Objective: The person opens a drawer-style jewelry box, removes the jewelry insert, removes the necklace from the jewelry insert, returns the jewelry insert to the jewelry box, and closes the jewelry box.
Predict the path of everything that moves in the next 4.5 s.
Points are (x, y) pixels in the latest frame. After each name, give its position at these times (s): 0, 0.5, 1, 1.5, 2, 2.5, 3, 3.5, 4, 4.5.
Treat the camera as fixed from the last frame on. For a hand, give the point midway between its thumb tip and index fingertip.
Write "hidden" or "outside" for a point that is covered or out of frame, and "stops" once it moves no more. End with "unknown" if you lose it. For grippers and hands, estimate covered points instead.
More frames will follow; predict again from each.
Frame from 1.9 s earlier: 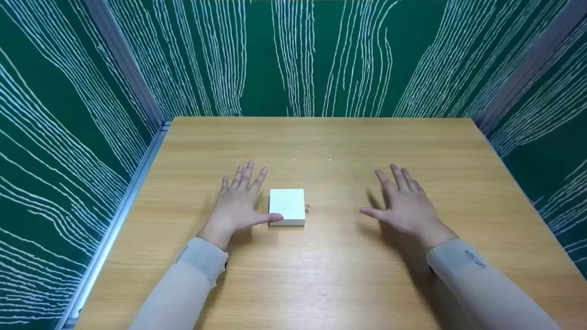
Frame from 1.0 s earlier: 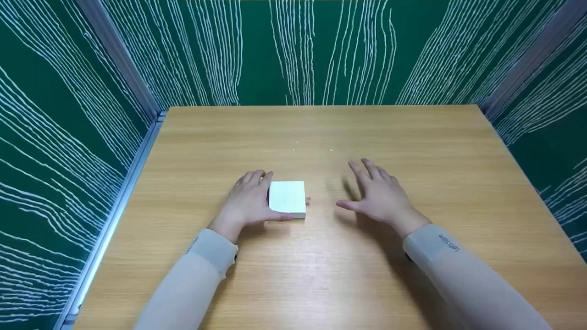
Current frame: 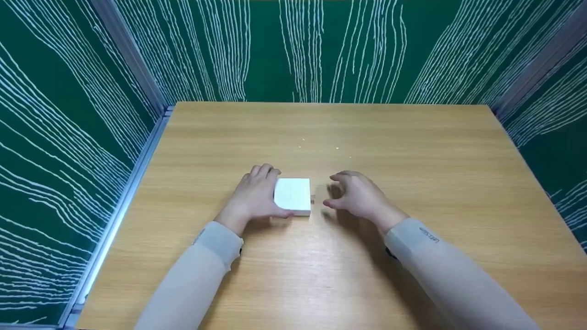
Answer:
right hand: (339, 188) (330, 190) (325, 197) (327, 198) (329, 196) (332, 197) stops

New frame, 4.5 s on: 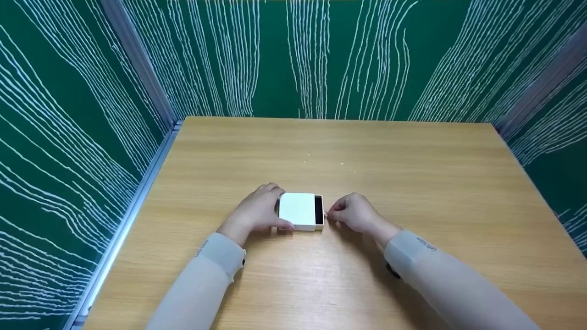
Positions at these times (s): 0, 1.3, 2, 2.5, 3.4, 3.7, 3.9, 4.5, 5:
right hand: (340, 215) (345, 213) (347, 214) (350, 214) stops

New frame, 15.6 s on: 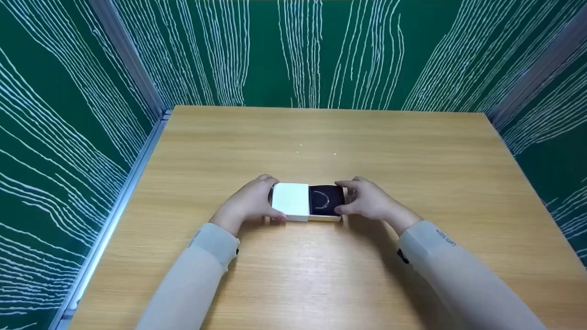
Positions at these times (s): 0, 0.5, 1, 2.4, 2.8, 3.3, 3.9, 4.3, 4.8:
black jewelry insert: (327, 201) (328, 201) (331, 196) (333, 181) (335, 181) (331, 182) stops
thin silver necklace: (325, 200) (326, 199) (328, 194) (330, 180) (332, 179) (329, 180) (324, 180) stops
left hand: (296, 199) (296, 199) (296, 199) (297, 200) (307, 180) (324, 178) (329, 186) (327, 186) (325, 192)
right hand: (347, 195) (347, 199) (349, 196) (351, 184) (353, 183) (349, 185) stops

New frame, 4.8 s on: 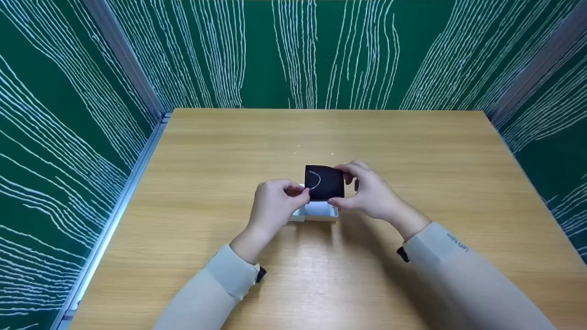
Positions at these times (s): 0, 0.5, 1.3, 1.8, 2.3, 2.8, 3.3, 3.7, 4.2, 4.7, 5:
black jewelry insert: (325, 183) (325, 181) (328, 181) (331, 180) (331, 183) (333, 188) (334, 187) (337, 184) stops
thin silver necklace: (317, 182) (316, 180) (313, 181) (308, 180) (302, 179) (296, 177) (295, 175) (296, 174) (280, 189) stops
left hand: (320, 192) (321, 191) (316, 195) (310, 193) (300, 186) (292, 180) (286, 178) (284, 178) stops
right hand: (342, 185) (343, 184) (346, 182) (349, 182) (349, 186) (350, 187) (352, 187) (355, 186) stops

